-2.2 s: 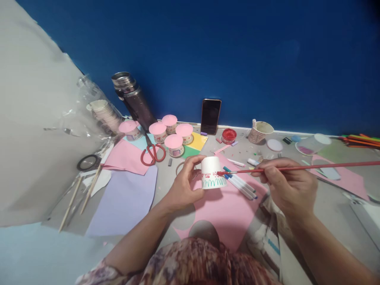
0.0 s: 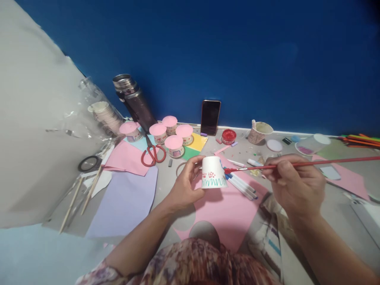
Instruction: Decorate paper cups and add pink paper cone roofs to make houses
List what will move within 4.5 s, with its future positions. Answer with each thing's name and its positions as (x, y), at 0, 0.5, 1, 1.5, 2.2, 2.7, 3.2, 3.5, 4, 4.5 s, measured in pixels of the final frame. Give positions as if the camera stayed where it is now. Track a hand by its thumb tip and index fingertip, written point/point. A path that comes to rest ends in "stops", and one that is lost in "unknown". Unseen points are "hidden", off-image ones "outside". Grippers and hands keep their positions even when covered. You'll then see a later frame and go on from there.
long red paintbrush: (309, 163) (246, 192) (240, 191) (293, 176) (285, 176) (287, 176) (288, 175) stops
left hand: (209, 190)/(205, 161) (216, 194)/(210, 162) (214, 196)/(214, 163) (207, 187)/(208, 162) (210, 190)/(208, 164) (213, 191)/(209, 164) (213, 190)/(209, 164) (213, 192)/(209, 164) (211, 190)/(209, 164) (209, 189)/(207, 163)
right hand: (280, 160)/(272, 164) (227, 201)/(227, 159) (224, 195)/(223, 162) (260, 172)/(248, 172) (249, 175)/(239, 178) (251, 174)/(240, 175) (252, 173)/(243, 175) (253, 173)/(243, 175) stops

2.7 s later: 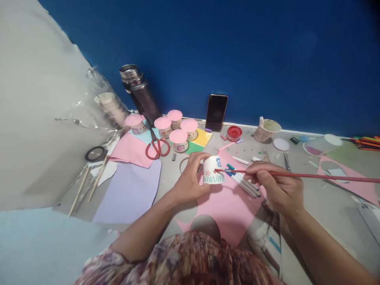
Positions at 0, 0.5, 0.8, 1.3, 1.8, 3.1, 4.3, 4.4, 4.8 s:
long red paintbrush: (296, 175) (297, 174) (298, 174) (302, 173) (301, 174) (307, 171) stops
right hand: (257, 171)/(246, 172) (259, 171)/(248, 172) (260, 171)/(249, 172) (262, 168)/(251, 170) (262, 171)/(251, 172) (268, 168)/(256, 171) (272, 168)/(260, 170) stops

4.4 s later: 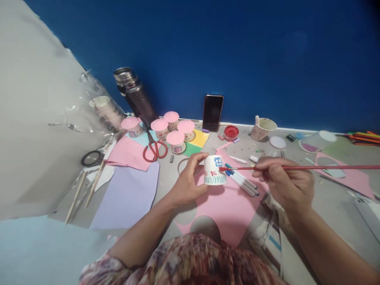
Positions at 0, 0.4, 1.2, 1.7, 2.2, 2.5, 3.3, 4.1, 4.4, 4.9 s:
long red paintbrush: (304, 168) (304, 169) (307, 170) (305, 170) (309, 169) (309, 169) (312, 170) (310, 170) (312, 170) (313, 171)

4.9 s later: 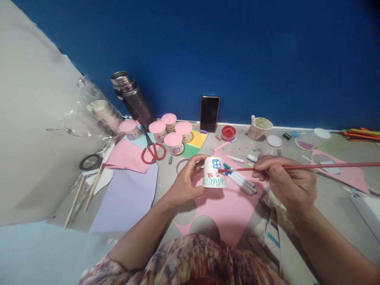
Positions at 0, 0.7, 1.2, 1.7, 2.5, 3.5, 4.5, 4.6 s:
long red paintbrush: (305, 167) (304, 169) (305, 167) (314, 165) stops
right hand: (270, 166)/(256, 169) (268, 169)/(255, 172) (268, 167)/(255, 171) (278, 164)/(263, 168) stops

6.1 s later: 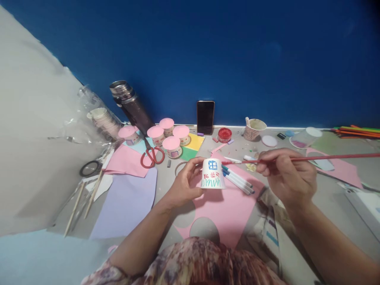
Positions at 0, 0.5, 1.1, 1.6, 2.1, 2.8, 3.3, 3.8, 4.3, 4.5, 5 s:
decorated white paper cup: (213, 174) (214, 175) (215, 175) (215, 175) (202, 168) (220, 184) (232, 181) (213, 171) (200, 158) (203, 161) (202, 163)
long red paintbrush: (306, 158) (242, 186) (245, 191) (250, 187) (267, 201) (272, 210) (289, 213) (267, 202) (289, 175) (300, 167) (302, 160)
left hand: (208, 192)/(205, 162) (211, 189)/(208, 163) (210, 190)/(207, 156) (205, 183)/(210, 161) (200, 182)/(200, 156) (209, 175)/(229, 195) (222, 198)/(215, 165) (209, 180)/(209, 164) (189, 158)/(202, 165) (193, 161)/(204, 170) (191, 161)/(202, 158)
right hand: (276, 156)/(261, 160) (222, 194)/(220, 155) (219, 193)/(221, 158) (222, 185)/(224, 157) (248, 174)/(237, 168) (233, 198)/(237, 167) (235, 200)/(240, 163) (227, 195)/(235, 164) (264, 161)/(250, 158) (271, 156)/(257, 159) (277, 148)/(268, 153)

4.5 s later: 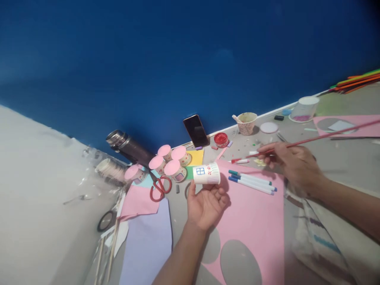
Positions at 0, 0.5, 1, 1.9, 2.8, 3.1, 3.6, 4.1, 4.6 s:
decorated white paper cup: (207, 174) (206, 177) (207, 176) (206, 173) (212, 178) (210, 175) (214, 176) (212, 181) (245, 214)
long red paintbrush: (300, 142) (301, 134) (225, 106) (216, 111) stops
left hand: (196, 178)/(211, 183) (193, 178)/(205, 171) (197, 179)/(203, 172) (214, 182)/(194, 168) (224, 188)/(203, 171) (217, 186)/(198, 170) (215, 192)/(201, 170) (196, 180)/(218, 179) (225, 188)/(253, 206)
right hand: (270, 143)/(260, 151) (273, 132)/(269, 141) (218, 119)/(220, 124) (220, 120)/(217, 113) (258, 165)/(254, 168) (259, 163)/(256, 167) (258, 165)/(255, 168) (255, 171)/(246, 156) (262, 216)/(235, 186)

